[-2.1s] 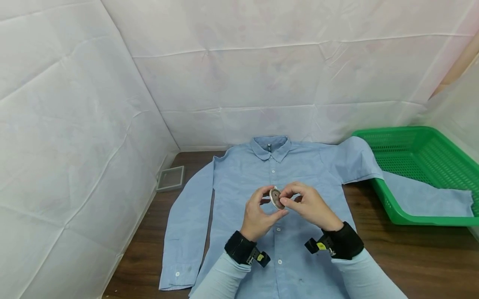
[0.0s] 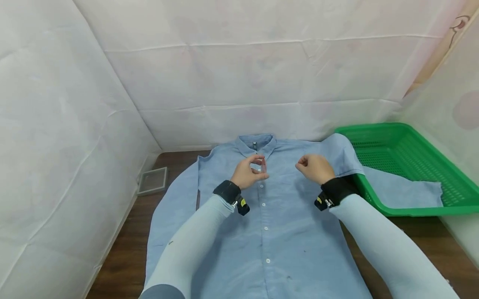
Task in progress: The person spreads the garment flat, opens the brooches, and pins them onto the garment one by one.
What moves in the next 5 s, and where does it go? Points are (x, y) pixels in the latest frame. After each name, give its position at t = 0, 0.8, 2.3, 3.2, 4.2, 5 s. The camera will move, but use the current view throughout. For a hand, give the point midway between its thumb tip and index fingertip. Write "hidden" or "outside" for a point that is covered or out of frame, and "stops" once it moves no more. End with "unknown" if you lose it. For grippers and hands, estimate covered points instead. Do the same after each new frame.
right hand: (298, 166) (291, 161) (291, 167) (290, 165) stops

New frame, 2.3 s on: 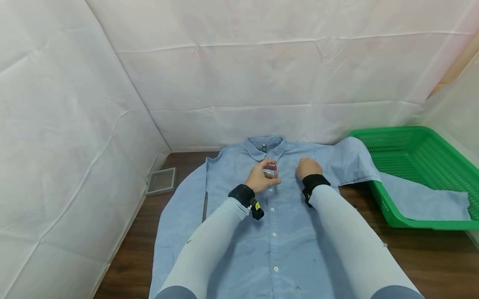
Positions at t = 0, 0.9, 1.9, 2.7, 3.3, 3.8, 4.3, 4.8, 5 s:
round pink and white brooch: (275, 171) (275, 172) (275, 173) (277, 175) (283, 170) (291, 168) stops
left hand: (278, 172) (278, 174) (278, 174) (281, 176) (287, 173) (295, 170) stops

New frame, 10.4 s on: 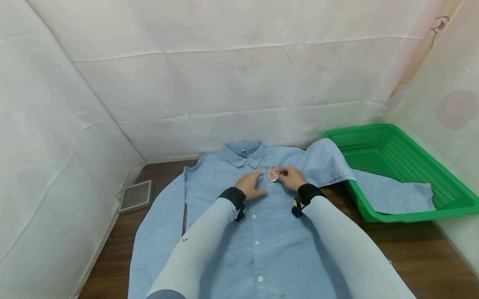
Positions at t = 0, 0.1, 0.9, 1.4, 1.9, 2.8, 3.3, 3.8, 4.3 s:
left hand: (265, 183) (262, 187) (261, 198) (261, 197) (261, 197) (217, 196) (202, 224) (211, 245) (213, 251)
right hand: (277, 175) (279, 175) (284, 171) (288, 171) unknown

